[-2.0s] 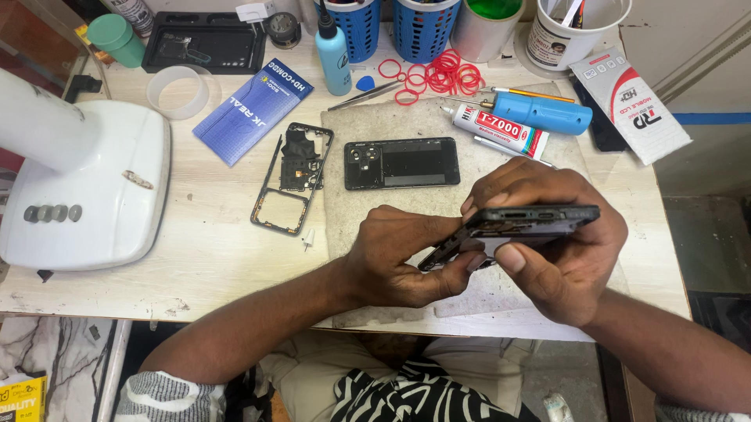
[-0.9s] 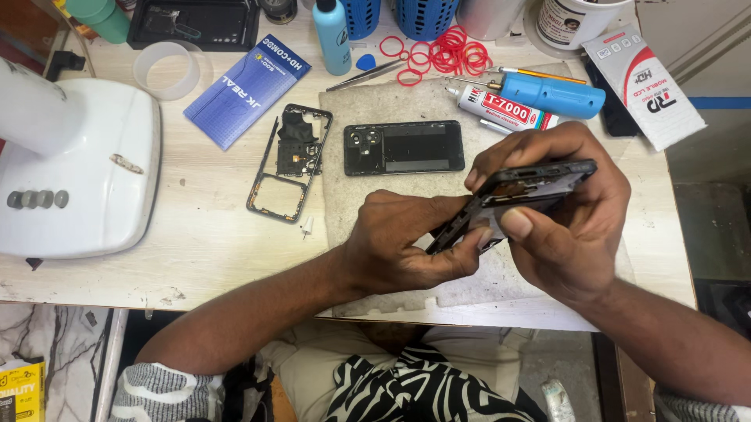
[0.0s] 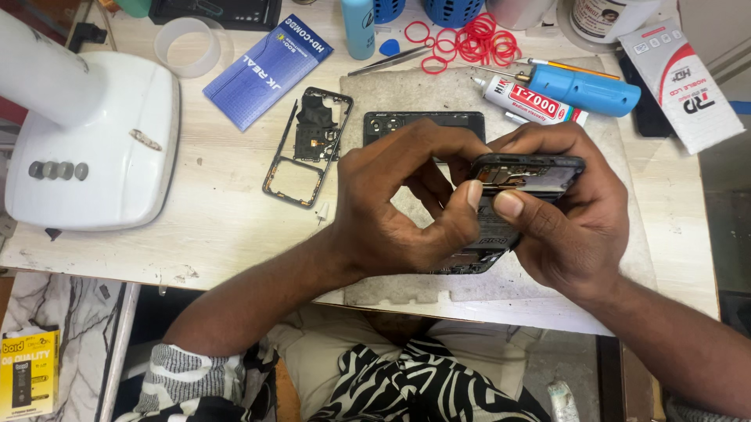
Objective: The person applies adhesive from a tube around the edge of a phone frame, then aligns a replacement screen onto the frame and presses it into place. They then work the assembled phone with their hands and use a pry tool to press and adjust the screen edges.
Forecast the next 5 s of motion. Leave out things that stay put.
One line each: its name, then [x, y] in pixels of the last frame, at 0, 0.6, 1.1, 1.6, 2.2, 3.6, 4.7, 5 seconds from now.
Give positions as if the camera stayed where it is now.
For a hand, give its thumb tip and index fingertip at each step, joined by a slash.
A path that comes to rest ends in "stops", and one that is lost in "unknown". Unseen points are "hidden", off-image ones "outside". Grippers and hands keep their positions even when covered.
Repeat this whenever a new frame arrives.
opened black smartphone: [502, 211] [501, 210] [509, 213] [511, 213] [508, 212] [519, 205] stops
left hand: [473, 187]/[472, 161] [476, 189]/[471, 164] [483, 196]/[477, 176] [488, 201]/[488, 166] [489, 204]/[487, 171] [502, 225]/[503, 166] [496, 223]/[507, 174] [496, 223]/[505, 164]
right hand: [510, 200]/[518, 163] [522, 195]/[514, 166] [537, 199]/[518, 177] [529, 183]/[530, 175] [524, 197]/[530, 172] [531, 205]/[550, 159] [526, 217]/[547, 169] [519, 217]/[545, 161]

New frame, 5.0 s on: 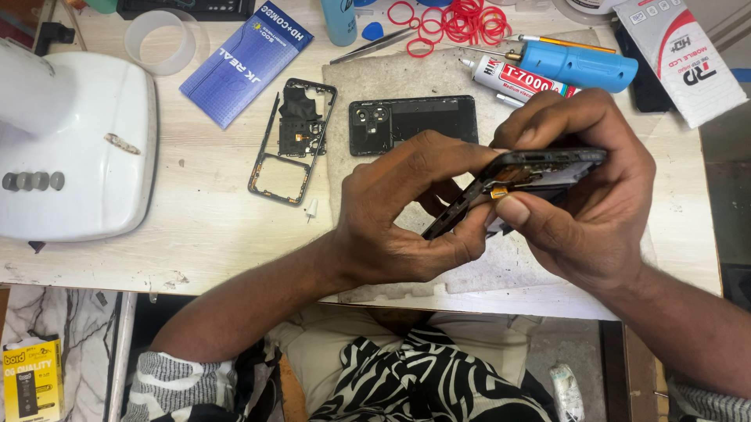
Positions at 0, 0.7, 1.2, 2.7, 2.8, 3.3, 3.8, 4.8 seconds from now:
opened black smartphone: [510, 193] [507, 187] [505, 195] [501, 197] [502, 197] [496, 188] [495, 184] [496, 191]
left hand: [488, 212]/[494, 150] [488, 203]/[490, 143] [492, 209]/[504, 145] [490, 213]/[505, 150] [491, 215]/[505, 153] [488, 196]/[490, 120] [489, 197]/[492, 136] [488, 198]/[487, 137]
right hand: [511, 205]/[536, 145] [537, 194]/[530, 144] [527, 179]/[535, 150] [517, 181]/[531, 133] [516, 184]/[533, 130] [532, 184]/[506, 115] [522, 177]/[512, 129] [542, 189]/[513, 130]

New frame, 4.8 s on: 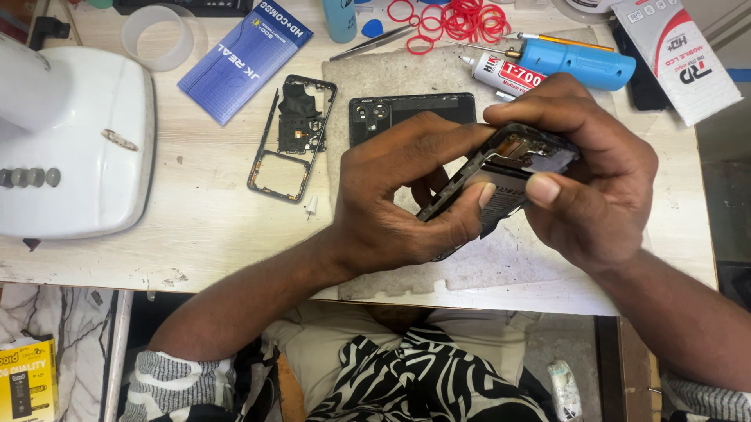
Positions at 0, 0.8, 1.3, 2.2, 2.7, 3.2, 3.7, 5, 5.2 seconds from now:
opened black smartphone: [495, 188] [493, 185] [495, 188] [532, 49] [451, 75] [474, 131] [482, 144] [480, 148] [488, 155]
left hand: [488, 194]/[487, 133] [481, 189]/[479, 126] [486, 189]/[485, 133] [416, 94]/[404, 126] [424, 99]/[404, 32] [468, 140]/[404, 8] [472, 162]/[426, 31] [464, 170]/[420, 47] [483, 174]/[450, 43]
right hand: [541, 184]/[513, 126] [584, 180]/[507, 117] [534, 163]/[509, 123] [635, 29]/outside [550, 102]/[556, 96] [521, 139]/[533, 97] [513, 144]/[532, 128] [523, 156]/[522, 128] [527, 145]/[529, 131]

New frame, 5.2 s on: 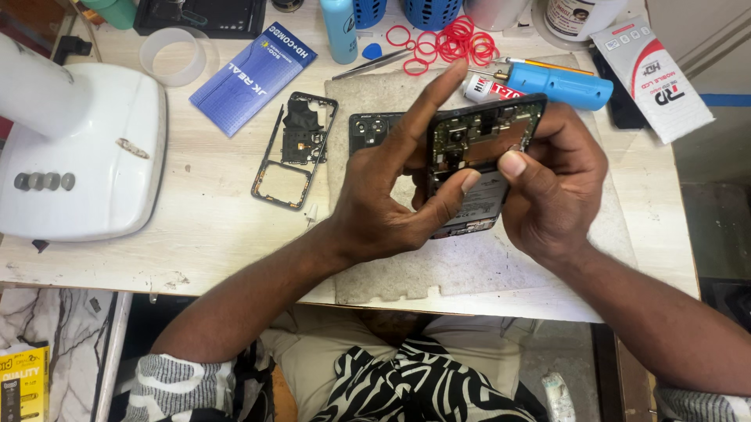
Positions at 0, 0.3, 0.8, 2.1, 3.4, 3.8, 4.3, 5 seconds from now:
opened black smartphone: [478, 168] [474, 168] [487, 168] [494, 195] [490, 194] [484, 187] [449, 102] [453, 129]
left hand: [474, 185]/[442, 67] [452, 181]/[428, 82] [455, 188]/[437, 82] [468, 199]/[471, 102] [467, 197]/[465, 101] [459, 190]/[455, 96] [397, 87]/[415, 35] [421, 153]/[466, 79]
right hand: [514, 160]/[516, 148] [508, 163]/[516, 151] [518, 165]/[525, 143] [493, 186]/[511, 143] [523, 204]/[495, 128] [515, 186]/[491, 122] [465, 153]/[448, 110] [487, 178]/[452, 147]

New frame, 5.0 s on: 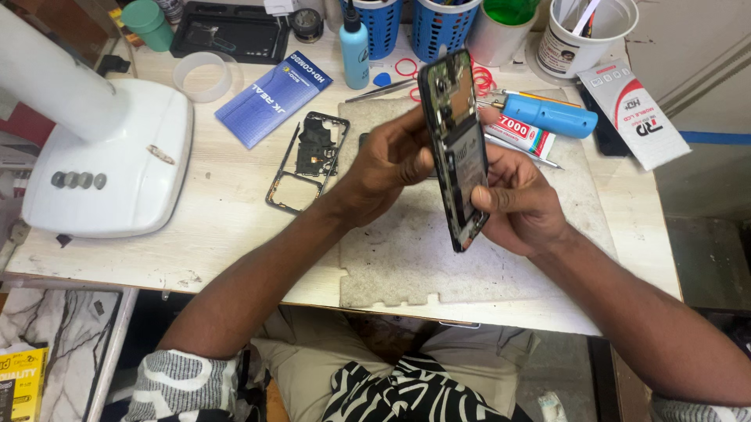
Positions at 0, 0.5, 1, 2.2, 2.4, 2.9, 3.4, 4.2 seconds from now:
opened black smartphone: [455, 149] [446, 169] [447, 160] [453, 156] [452, 154] [442, 153] stops
left hand: [427, 168]/[468, 107] [429, 174]/[453, 145] [438, 164]/[456, 129] [446, 163]/[453, 128] [451, 156]/[453, 122] [446, 139]/[443, 125] stops
right hand: [485, 195]/[453, 167] [457, 216]/[427, 193] [479, 195]/[481, 188] [478, 189]/[484, 182] [480, 183]/[481, 177] [475, 165]/[469, 158] stops

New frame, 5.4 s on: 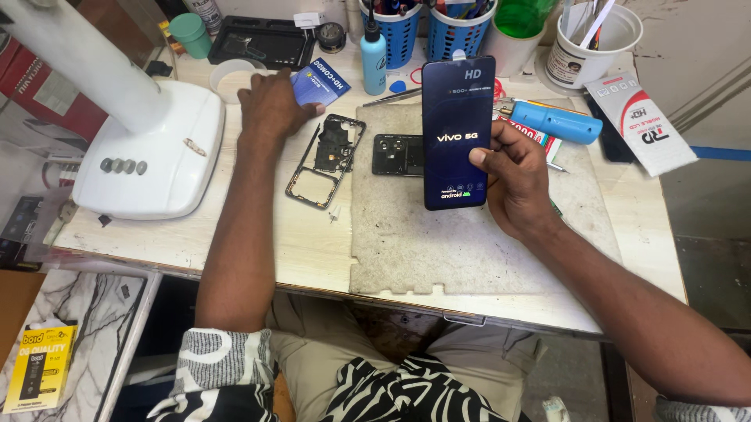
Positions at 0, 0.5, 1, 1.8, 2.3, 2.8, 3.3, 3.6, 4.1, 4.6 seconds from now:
opened black smartphone: [456, 132] [500, 117] [457, 209] [474, 239] [462, 227] [453, 222] stops
blue JK REAL packet: [303, 94] [408, 171] [455, 237] stops
black hollow phone frame: [326, 162] [326, 162] [326, 162] [326, 162] [326, 162] [326, 162] [326, 162] [331, 141] [344, 134] [344, 134]
small black motherboard cover: [333, 158] [333, 158] [333, 158] [333, 158] [333, 158] [333, 158] [327, 150] [328, 132] [307, 87] hidden
left hand: [338, 109]/[295, 71] [414, 151]/[424, 119] [416, 150]/[416, 135] [424, 276]/[451, 207] [410, 256]/[425, 195] [342, 143]/[335, 113] [342, 135]/[343, 122] [344, 104]/[339, 98] [331, 67]/[328, 64] [473, 205]/[482, 159]
right hand: [475, 155]/[472, 136] [527, 147]/[539, 122] [477, 221]/[480, 204] [481, 283]/[472, 247] [475, 263]/[470, 220] [478, 249]/[477, 213] [481, 248]/[479, 218] [484, 246]/[481, 219] [488, 241]/[486, 214] [469, 208]/[464, 180]

